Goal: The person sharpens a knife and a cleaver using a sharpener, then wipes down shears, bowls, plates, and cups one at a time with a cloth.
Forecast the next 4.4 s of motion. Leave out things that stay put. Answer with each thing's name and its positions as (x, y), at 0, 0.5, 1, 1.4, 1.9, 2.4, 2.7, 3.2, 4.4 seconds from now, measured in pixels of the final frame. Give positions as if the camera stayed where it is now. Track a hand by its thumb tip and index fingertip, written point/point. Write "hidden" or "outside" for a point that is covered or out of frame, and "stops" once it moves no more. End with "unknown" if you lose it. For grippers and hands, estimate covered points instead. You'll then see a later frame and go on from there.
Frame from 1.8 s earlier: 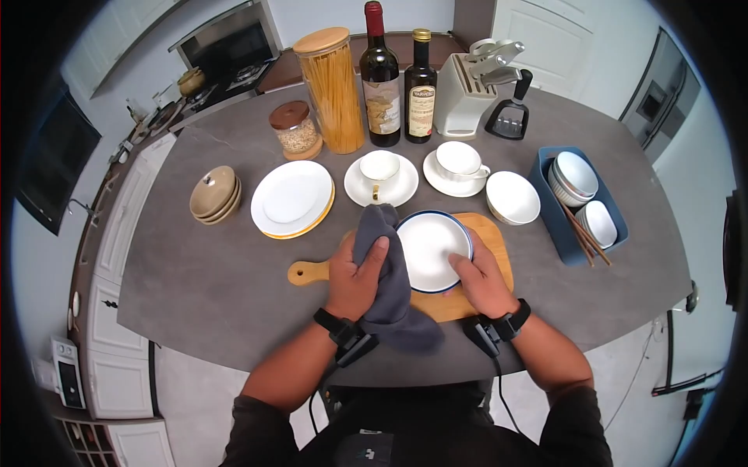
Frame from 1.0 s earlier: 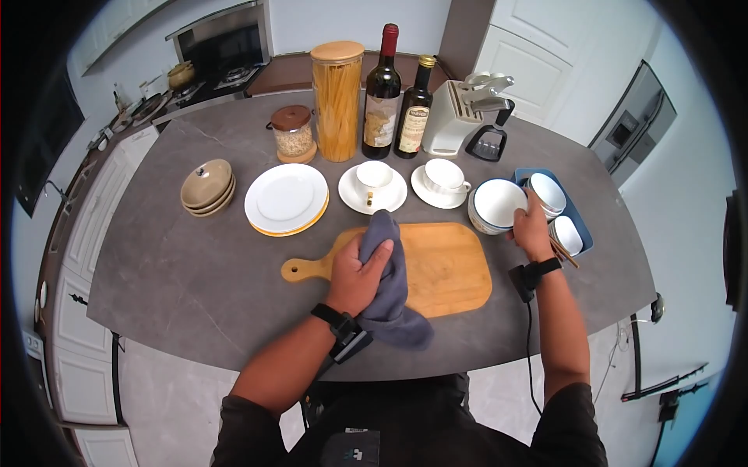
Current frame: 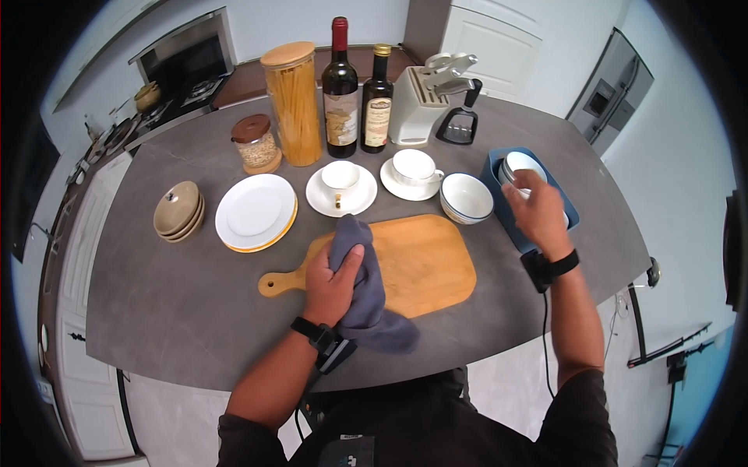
gray cloth: (366, 284) (367, 286) (369, 287) (366, 285) (347, 274) (399, 295) (367, 303) (358, 303) (341, 290)
white bowl with orange and red pattern: (525, 165) (525, 165) (528, 171) (538, 156) (426, 267) (391, 261) (390, 276) (384, 279) (374, 280)
left hand: (359, 248)/(357, 243) (359, 246)/(357, 243) (360, 248)/(358, 243) (352, 246)/(355, 243) (308, 251)/(330, 233) (408, 308)/(395, 290) (377, 268)/(368, 268) (342, 246)/(362, 251) (317, 230)/(351, 233)
right hand: (512, 187)/(522, 173) (553, 178)/(564, 180) (548, 180)/(549, 184) (556, 156)/(556, 164) (452, 243)/(461, 255) (412, 245)/(416, 261) (408, 234)/(409, 247) (406, 278)/(405, 273) (414, 257)/(404, 270)

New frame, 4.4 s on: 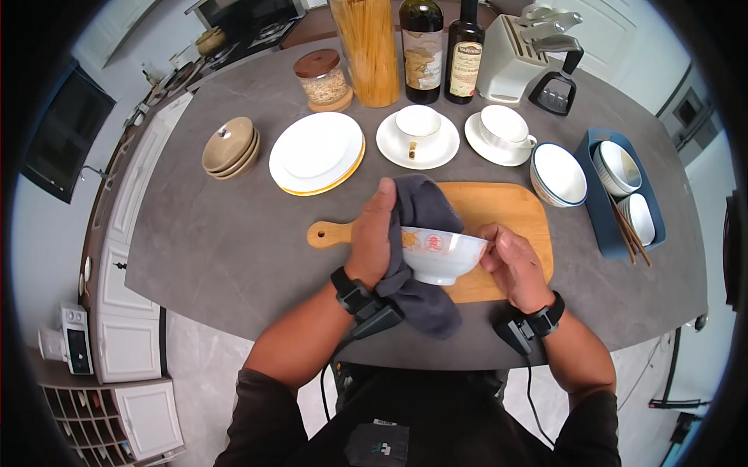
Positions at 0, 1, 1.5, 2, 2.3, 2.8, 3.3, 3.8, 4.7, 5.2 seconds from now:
gray cloth: (400, 259) (439, 283) (412, 275) (416, 286) (405, 273) (418, 281) (414, 274) (419, 281) (418, 305) (411, 265)
white bowl with orange and red pattern: (442, 255) (457, 255) (447, 260) (450, 268) (441, 250) (451, 266) (447, 256) (452, 263) (456, 265) (450, 260)
left hand: (380, 182)/(423, 192) (455, 245)/(437, 242) (402, 202)/(437, 213) (411, 226)/(429, 238) (383, 196)/(428, 204) (428, 238)/(423, 244) (406, 225)/(431, 218) (438, 238)/(433, 237) (446, 308)/(449, 256) (411, 215)/(429, 203)
right hand: (495, 237)/(479, 249) (459, 280)/(466, 253) (466, 281)/(468, 255) (461, 285)/(467, 251) (479, 259)/(470, 236) (468, 273)/(464, 243) (477, 265)/(466, 238) (468, 275)/(464, 240) (482, 270)/(479, 227) (471, 276)/(477, 251)

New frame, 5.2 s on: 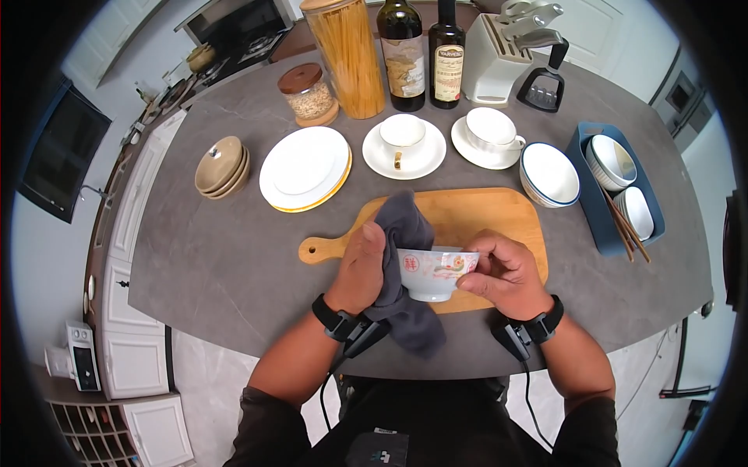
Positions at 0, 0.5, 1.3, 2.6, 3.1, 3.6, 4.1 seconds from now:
gray cloth: (395, 280) (412, 290) (403, 312) (408, 312) (404, 308) (398, 302) (397, 306)
left hand: (390, 231)/(412, 215) (407, 247)/(420, 223) (433, 307)/(416, 277) (426, 270)/(414, 260) (421, 253)/(413, 260) (383, 218)/(409, 245) (376, 219)/(407, 244)
right hand: (458, 287)/(463, 261) (453, 294)/(460, 266) (458, 295)/(454, 252) (449, 299)/(450, 267) (447, 294)/(462, 273) (468, 271)/(469, 257) (462, 273)/(460, 258)

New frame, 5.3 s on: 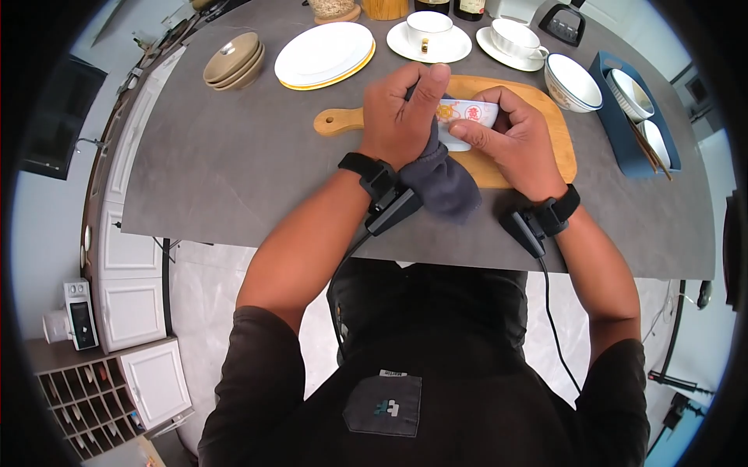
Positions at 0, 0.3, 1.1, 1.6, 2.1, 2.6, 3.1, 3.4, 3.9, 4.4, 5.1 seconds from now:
gray cloth: (432, 166) (425, 158) (430, 157) (439, 151) (447, 155) (428, 144) (439, 139) (436, 143) (435, 146) (429, 144) (428, 142)
left hand: (442, 70)/(435, 95) (406, 50)/(426, 87) (423, 60)/(428, 95) (443, 78)/(436, 98) (440, 74)/(442, 96) (403, 59)/(425, 93) (438, 73)/(439, 94) (419, 66)/(436, 96) (399, 55)/(430, 92) stops
right hand: (457, 128)/(467, 113) (485, 119)/(477, 95) (482, 130)/(477, 106) (480, 138)/(477, 112) (500, 136)/(494, 119) (493, 135)/(486, 112) (489, 149)/(486, 121) (488, 147)/(483, 119) (487, 150)/(484, 125) stops

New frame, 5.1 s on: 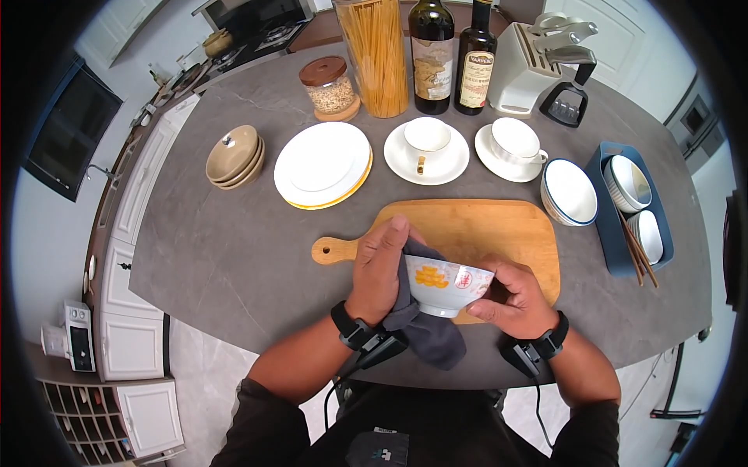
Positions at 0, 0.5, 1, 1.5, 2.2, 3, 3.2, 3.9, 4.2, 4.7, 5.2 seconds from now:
gray cloth: (413, 314) (413, 315) (413, 316) (413, 316) (418, 308) (409, 281) (415, 275) (435, 264) (439, 269) (424, 274) (423, 271)
white bowl with orange and red pattern: (446, 285) (447, 285) (446, 285) (447, 285) (449, 273) (455, 262) (457, 254) (481, 251) (476, 269) (468, 258) (462, 255)
left hand: (395, 218)/(420, 249) (396, 216)/(421, 248) (397, 217)/(423, 247) (398, 218)/(423, 248) (413, 232)/(425, 238) (395, 219)/(418, 215) (404, 220)/(420, 207) (457, 264)/(455, 223) (460, 279)/(461, 240) (433, 250)/(438, 215) (431, 249)/(437, 216)

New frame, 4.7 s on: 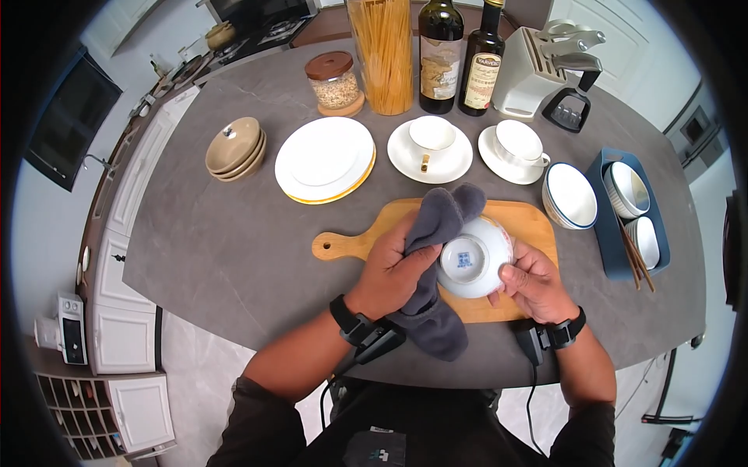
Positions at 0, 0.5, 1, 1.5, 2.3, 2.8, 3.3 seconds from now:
right hand: (509, 268)/(484, 251) (501, 266)/(484, 232) (497, 270)/(484, 233) (496, 272)/(484, 235) stops

